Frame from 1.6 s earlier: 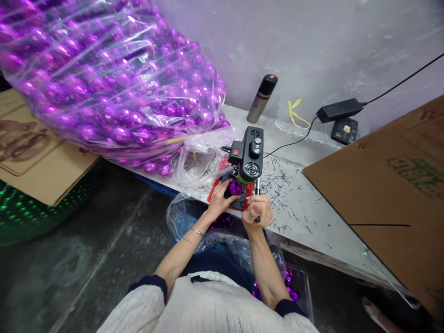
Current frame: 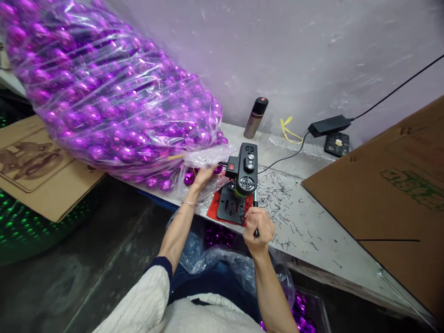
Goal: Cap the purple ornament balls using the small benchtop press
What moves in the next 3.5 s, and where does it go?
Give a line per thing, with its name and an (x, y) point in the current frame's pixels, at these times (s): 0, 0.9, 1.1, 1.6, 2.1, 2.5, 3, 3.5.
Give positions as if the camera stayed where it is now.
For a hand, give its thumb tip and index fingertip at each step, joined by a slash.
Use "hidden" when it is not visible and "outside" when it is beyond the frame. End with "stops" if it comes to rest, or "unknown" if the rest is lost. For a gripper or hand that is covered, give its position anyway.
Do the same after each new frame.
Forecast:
purple ornament ball: (198, 172) (215, 200) (219, 201) (231, 202) (235, 201) stops
left hand: (214, 163)/(215, 164) (212, 196)/(212, 188) (219, 200)/(215, 190) (237, 209)/(230, 193) stops
right hand: (252, 215)/(246, 225) (254, 212)/(248, 222) (255, 212)/(249, 221) (254, 213)/(249, 222) (255, 213)/(249, 222) (250, 222)/(244, 226) (250, 224)/(243, 225) (254, 216)/(247, 221)

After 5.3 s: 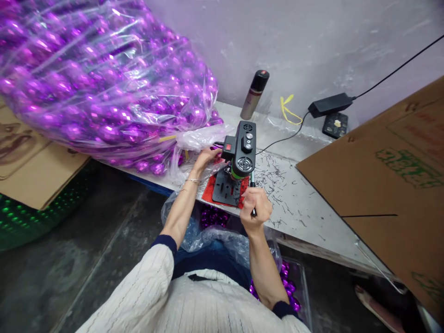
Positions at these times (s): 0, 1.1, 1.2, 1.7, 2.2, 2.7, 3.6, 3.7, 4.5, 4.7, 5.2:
black press lever handle: (253, 205) (257, 204) (257, 205) (249, 209) (248, 209) (262, 201) (253, 205) (253, 205) (255, 204) stops
purple ornament ball: (214, 150) (230, 184) (230, 184) (230, 184) (230, 184) (228, 185) hidden hidden hidden hidden hidden
purple ornament ball: hidden hidden hidden hidden hidden hidden (178, 153) (178, 153) (190, 157) (202, 179) (224, 182)
left hand: (221, 148)/(222, 149) (234, 192)/(227, 176) (235, 192)/(227, 176) (234, 193)/(227, 177) (234, 193)/(227, 177) (234, 194)/(226, 177) (178, 158)/(177, 157) (175, 162)/(176, 158) (191, 158)/(191, 152) (204, 179)/(206, 177) (229, 190)/(223, 176)
right hand: (248, 195)/(241, 203) (251, 193)/(245, 202) (250, 193)/(244, 202) (245, 203)/(239, 207) (246, 206)/(238, 207) (255, 189)/(246, 198) (247, 196)/(241, 204) stops

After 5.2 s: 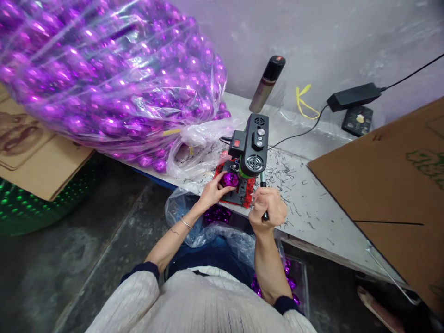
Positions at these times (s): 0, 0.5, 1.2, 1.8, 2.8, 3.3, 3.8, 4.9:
black press lever handle: (265, 207) (265, 208) (257, 211) (255, 211) (263, 208) stops
purple ornament ball: (230, 180) (236, 182) (236, 182) (236, 181) (221, 228) hidden hidden hidden
left hand: (235, 188)/(228, 173) (240, 193)/(234, 174) (239, 193)/(234, 174) (239, 193)/(234, 174) (207, 168)/(204, 156) (206, 147)/(205, 142) unknown
right hand: (259, 196)/(252, 205) (258, 197)/(251, 205) (254, 204)/(245, 207) (252, 207)/(244, 207) (258, 197)/(250, 206) stops

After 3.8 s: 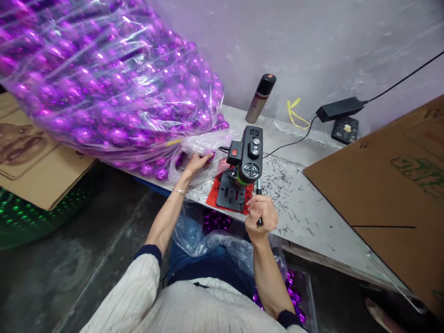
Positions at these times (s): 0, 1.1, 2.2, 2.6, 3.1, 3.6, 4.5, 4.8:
purple ornament ball: hidden (233, 188) (234, 190) (235, 189) (231, 202) hidden hidden hidden
purple ornament ball: hidden (180, 159) (180, 159) (180, 159) (180, 159) (179, 154) (226, 186) (233, 189)
right hand: (254, 203)/(248, 212) (256, 204)/(249, 212) (252, 212)/(244, 214) (250, 214)/(243, 214) (262, 198)/(253, 207) (254, 203)/(248, 212) stops

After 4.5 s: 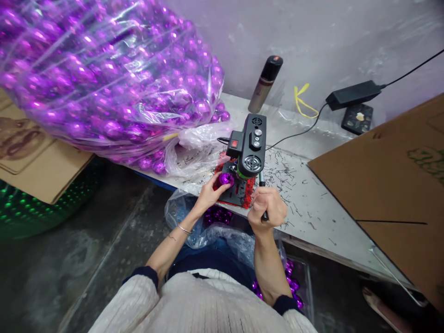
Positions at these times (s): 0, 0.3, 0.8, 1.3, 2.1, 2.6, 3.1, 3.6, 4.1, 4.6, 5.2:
black press lever handle: (264, 208) (264, 209) (256, 211) (255, 211) (261, 210) (260, 209) (258, 210) (257, 209) stops
purple ornament ball: (225, 180) (233, 183) (234, 183) (234, 182) (235, 183) (228, 219) hidden hidden hidden hidden hidden
purple ornament ball: hidden hidden hidden hidden hidden hidden hidden (200, 159) (229, 181) (235, 183) (235, 184)
left hand: (230, 184)/(224, 171) (237, 191)/(231, 175) (239, 192)/(231, 175) (240, 192)/(232, 175) (240, 191)/(233, 175) (232, 237)/(234, 221) (190, 141)/(191, 136) (200, 158)/(199, 153) (234, 188)/(228, 173) (241, 192)/(233, 174) (240, 191)/(233, 175)
right hand: (258, 196)/(250, 204) (257, 197)/(250, 205) (252, 203)/(245, 208) (251, 207)/(243, 209) (256, 200)/(247, 207) (255, 199)/(247, 207) (253, 200)/(246, 208) (251, 201)/(245, 208) (253, 201)/(244, 208) (252, 201)/(245, 208) (251, 206)/(242, 208)

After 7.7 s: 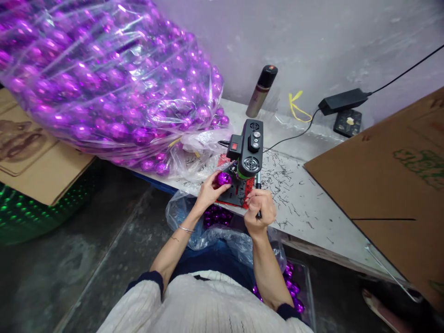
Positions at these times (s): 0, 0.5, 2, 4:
purple ornament ball: (224, 179) (233, 183) (235, 184) hidden
left hand: (230, 185)/(222, 171) (237, 192)/(232, 174) (239, 193)/(232, 175) unknown

